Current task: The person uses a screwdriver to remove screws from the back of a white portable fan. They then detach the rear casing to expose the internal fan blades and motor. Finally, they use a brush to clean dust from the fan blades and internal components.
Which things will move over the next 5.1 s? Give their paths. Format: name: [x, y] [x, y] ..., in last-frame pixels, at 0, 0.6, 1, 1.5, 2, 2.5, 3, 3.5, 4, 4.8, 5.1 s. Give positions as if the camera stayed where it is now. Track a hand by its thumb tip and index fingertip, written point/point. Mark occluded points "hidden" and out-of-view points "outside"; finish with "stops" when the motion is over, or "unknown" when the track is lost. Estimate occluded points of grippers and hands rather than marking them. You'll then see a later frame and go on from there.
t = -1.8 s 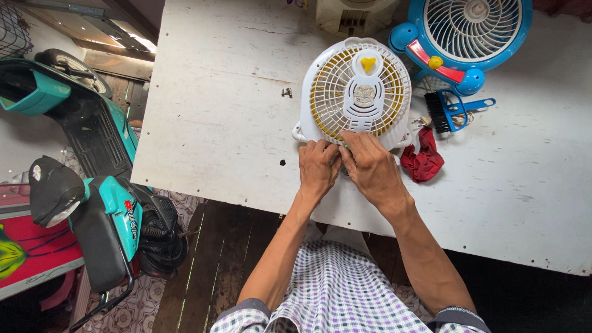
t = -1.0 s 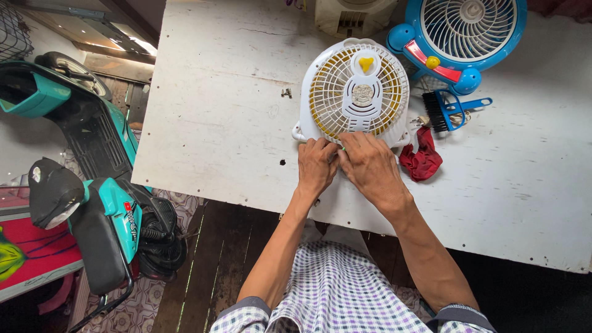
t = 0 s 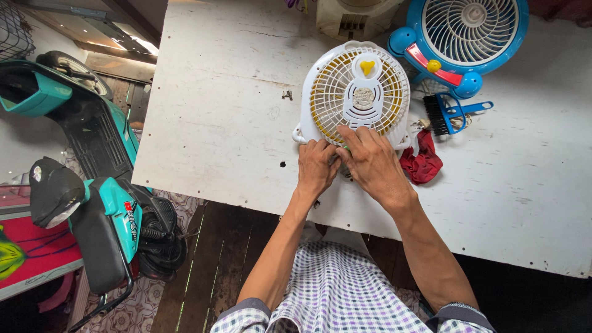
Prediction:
right hand: [340, 152]/[340, 128] [343, 159]/[337, 124] [343, 157]/[337, 125] [339, 153]/[337, 124] [341, 156]/[336, 124] [337, 154]/[337, 122] [342, 152]/[337, 119] [340, 155]/[338, 123] [341, 154]/[335, 120] [348, 157]/[337, 121] [349, 160]/[336, 124]

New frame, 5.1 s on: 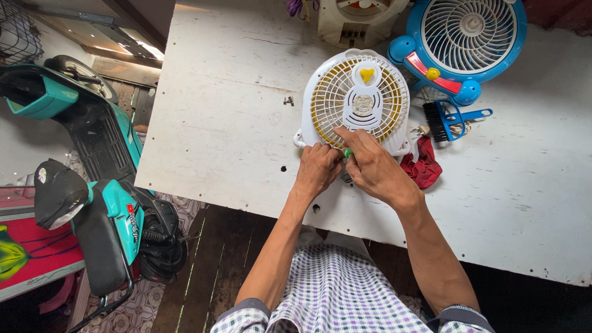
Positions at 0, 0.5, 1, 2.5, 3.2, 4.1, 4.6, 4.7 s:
green-handled screwdriver: [348, 153] [349, 151] [345, 138] [277, 84] [298, 77] [431, 125] [442, 147] [441, 150]
small dark screw: hidden hidden [335, 150] hidden hidden [285, 98] stops
left hand: [340, 164]/[339, 159] [340, 163]/[338, 159] [334, 158]/[331, 152] [281, 105]/[280, 99] [289, 97]/[290, 88] [386, 139]/[396, 124] [399, 163]/[411, 146] [399, 167]/[411, 149]
right hand: [350, 163]/[337, 128] [348, 157]/[339, 128] [340, 145]/[334, 120] [279, 89]/[272, 73] [297, 81]/[298, 63] [429, 121]/[443, 100] [440, 143]/[451, 124] [439, 146]/[449, 126]

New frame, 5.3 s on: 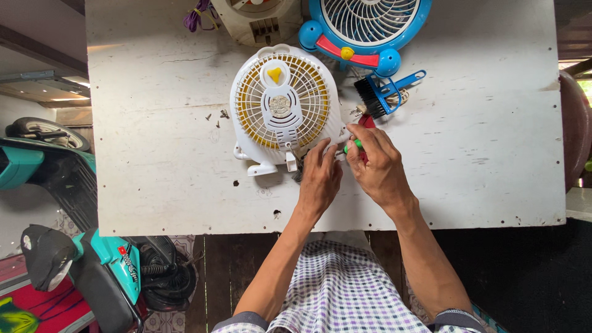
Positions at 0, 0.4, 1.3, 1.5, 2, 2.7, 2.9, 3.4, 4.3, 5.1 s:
green-handled screwdriver: [352, 146] [349, 151] [342, 161] stops
left hand: [337, 165]/[334, 145] [333, 167]/[330, 152] [331, 172]/[334, 157] [329, 174]/[332, 158] [329, 175]/[330, 159] [329, 174]/[331, 159] [328, 174]/[330, 161] [328, 177]/[333, 160] [326, 178]/[329, 161] [324, 180]/[328, 163]
right hand: [347, 144]/[350, 125] [346, 149]/[347, 132] [328, 159]/[336, 150] [334, 164]/[334, 149] [333, 165]/[336, 153] [335, 167]/[339, 156] [335, 165]/[342, 153] [337, 170]/[335, 149] [331, 165]/[337, 149] [336, 166]/[340, 148]

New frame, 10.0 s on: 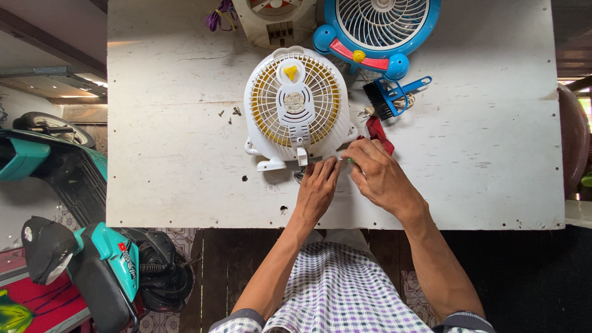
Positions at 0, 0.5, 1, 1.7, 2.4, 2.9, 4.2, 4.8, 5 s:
green-handled screwdriver: [350, 160] [349, 160] [347, 158] [348, 159] [352, 158] [340, 155] [317, 154] stops
left hand: [331, 178]/[335, 160] [331, 178]/[335, 160] [330, 179]/[335, 160] [331, 177]/[335, 160] [331, 177]/[335, 160] [326, 180]/[331, 165] [309, 167]/[292, 149] [309, 172]/[292, 150] [306, 175]/[291, 151]
right hand: [350, 169]/[344, 154] [351, 168]/[345, 154] [348, 165]/[345, 144] [356, 173]/[346, 151] [360, 167]/[352, 150] [348, 166]/[341, 148] [323, 163]/[318, 147] [314, 164]/[313, 141] [313, 161]/[316, 133]

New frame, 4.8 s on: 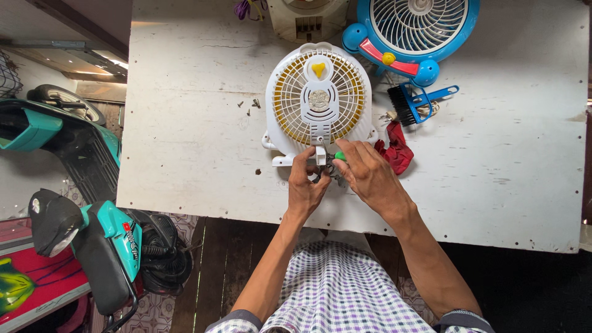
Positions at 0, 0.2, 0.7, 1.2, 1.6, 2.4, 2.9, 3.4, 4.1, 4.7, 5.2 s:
left hand: [328, 171]/[314, 148] [324, 174]/[312, 148] [322, 174]/[313, 148] [321, 173]/[313, 148] [321, 174]/[313, 149] [320, 174]/[313, 149] [320, 173]/[312, 149] [319, 173]/[313, 150] [320, 173]/[312, 149] [321, 173]/[313, 148] [324, 175]/[313, 163]

